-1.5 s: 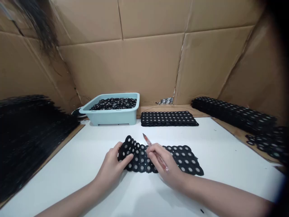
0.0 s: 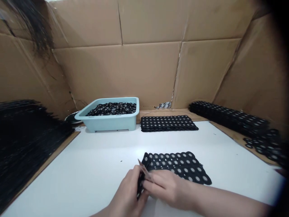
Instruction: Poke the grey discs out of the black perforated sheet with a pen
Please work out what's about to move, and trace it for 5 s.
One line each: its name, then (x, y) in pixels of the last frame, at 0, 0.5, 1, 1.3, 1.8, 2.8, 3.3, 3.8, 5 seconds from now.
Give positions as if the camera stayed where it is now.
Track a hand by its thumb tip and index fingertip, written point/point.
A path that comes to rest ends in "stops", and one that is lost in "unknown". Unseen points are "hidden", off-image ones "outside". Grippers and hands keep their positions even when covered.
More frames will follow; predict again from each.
black perforated sheet: (172, 168) (156, 164) (156, 163) (158, 161) (161, 162) (158, 168) (158, 166) (159, 166) (167, 158)
pink pen-like tool: (148, 174) (238, 119) (282, 136) (225, 137) (201, 156) (199, 153) (200, 153) (201, 153) (218, 144)
left hand: (147, 188)/(149, 178) (131, 154)/(127, 149) (128, 150)/(127, 148) (129, 149)/(127, 146) (127, 149)/(125, 148) unknown
right hand: (150, 190)/(143, 185) (230, 126)/(218, 124) (267, 136)/(270, 133) (218, 143)/(216, 137) (199, 164)/(198, 163) (200, 159)/(194, 158) (201, 158)/(194, 158) (200, 159)/(197, 159) (212, 148)/(213, 149)

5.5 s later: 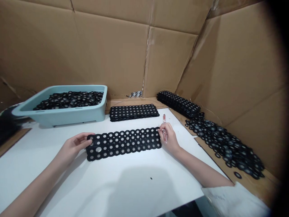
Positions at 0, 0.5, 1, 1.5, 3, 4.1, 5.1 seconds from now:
pink pen-like tool: (165, 128) (163, 129) (162, 130) (161, 130) (156, 138) (155, 135) (153, 138)
left hand: (93, 140)/(94, 135) (92, 139)/(92, 134) (90, 138)/(92, 133) (89, 138)/(91, 134) (138, 151)/(136, 150) (137, 149)/(139, 152) (137, 146)/(136, 149)
right hand: (162, 132)/(161, 132) (160, 133)/(159, 134) (159, 134)/(159, 135) (158, 135)/(157, 136) (152, 135)/(150, 145) (151, 132)/(151, 139) (149, 137)/(150, 145)

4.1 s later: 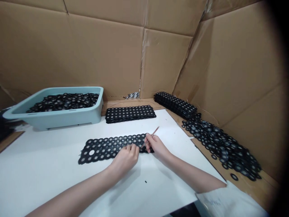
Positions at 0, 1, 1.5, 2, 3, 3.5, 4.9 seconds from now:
black perforated sheet: (117, 148) (116, 146) (117, 147) (119, 147) (116, 152) (113, 156) (120, 151)
pink pen-like tool: (150, 137) (148, 140) (149, 137) (152, 138) (150, 145) (115, 147) (109, 153)
left hand: (131, 151)/(134, 154) (132, 149)/(131, 151) (158, 169)/(161, 176) (168, 160)/(173, 161) (91, 143)/(93, 139) (88, 146)/(90, 144) (93, 153)/(90, 150)
right hand: (146, 133)/(145, 141) (143, 139)/(145, 147) (145, 134)/(144, 142) (146, 137)/(147, 144) (144, 145)/(144, 153) (106, 146)/(105, 151) (104, 151)/(104, 151)

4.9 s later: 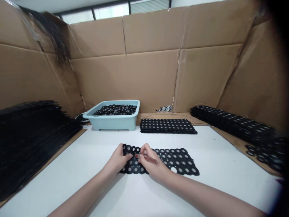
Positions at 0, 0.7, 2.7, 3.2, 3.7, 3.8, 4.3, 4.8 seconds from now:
black perforated sheet: (158, 160) (160, 163) (153, 161) (154, 162) (146, 165) (148, 164) (151, 164) (151, 162)
pink pen-like tool: (147, 159) (146, 162) hidden (208, 141) (156, 142) (137, 142) (136, 147) (137, 147)
left hand: (132, 155)/(129, 151) (130, 162)/(129, 153) (126, 142)/(127, 146) (125, 142)/(125, 148) (122, 144)/(120, 151) (121, 144)/(120, 151) (120, 148)/(119, 152) (121, 146)/(121, 151)
right hand: (142, 156)/(142, 155) (139, 156)/(139, 161) unknown

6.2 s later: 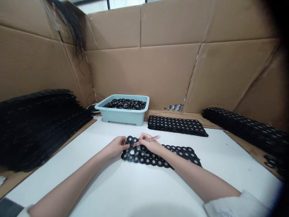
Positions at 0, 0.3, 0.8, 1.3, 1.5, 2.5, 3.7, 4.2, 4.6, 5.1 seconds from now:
pink pen-like tool: (146, 141) (147, 141) (144, 148) (144, 149) (143, 149) (144, 146) (147, 145) (143, 149) (144, 147) (146, 147)
left hand: (131, 146)/(127, 145) (132, 145)/(127, 146) (130, 144)/(126, 146) (130, 143)/(127, 146) (131, 144)/(129, 147) (129, 138)/(130, 143) (130, 148)/(124, 148) (132, 146)/(129, 149) (129, 148)/(128, 146) (129, 147)/(125, 150)
right hand: (140, 141)/(142, 141) (141, 140)/(142, 141) (138, 144)/(138, 145) (137, 144)/(137, 147) (136, 142)/(136, 142) (137, 141)/(139, 146) (140, 143)/(142, 149) (137, 145)/(138, 148) (137, 143)/(140, 148) (139, 145)/(139, 151)

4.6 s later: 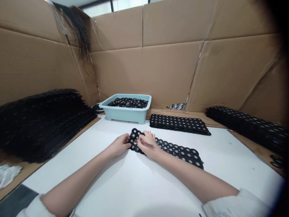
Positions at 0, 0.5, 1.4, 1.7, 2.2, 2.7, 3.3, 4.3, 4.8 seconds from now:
black perforated sheet: (164, 150) (164, 150) (164, 150) (162, 151) (160, 152) (158, 153) (159, 153) (157, 150) (159, 146)
pink pen-like tool: (144, 143) (147, 143) (145, 150) (150, 138) (151, 138) (149, 139) (145, 146) (145, 144) (150, 137)
right hand: (138, 140)/(141, 144) (140, 141)/(140, 148) (137, 142)/(137, 145) (141, 136)/(143, 142) (143, 135)/(140, 137) (142, 136)/(138, 140) (138, 140)/(140, 145) (138, 141)/(140, 146) (143, 135)/(144, 141)

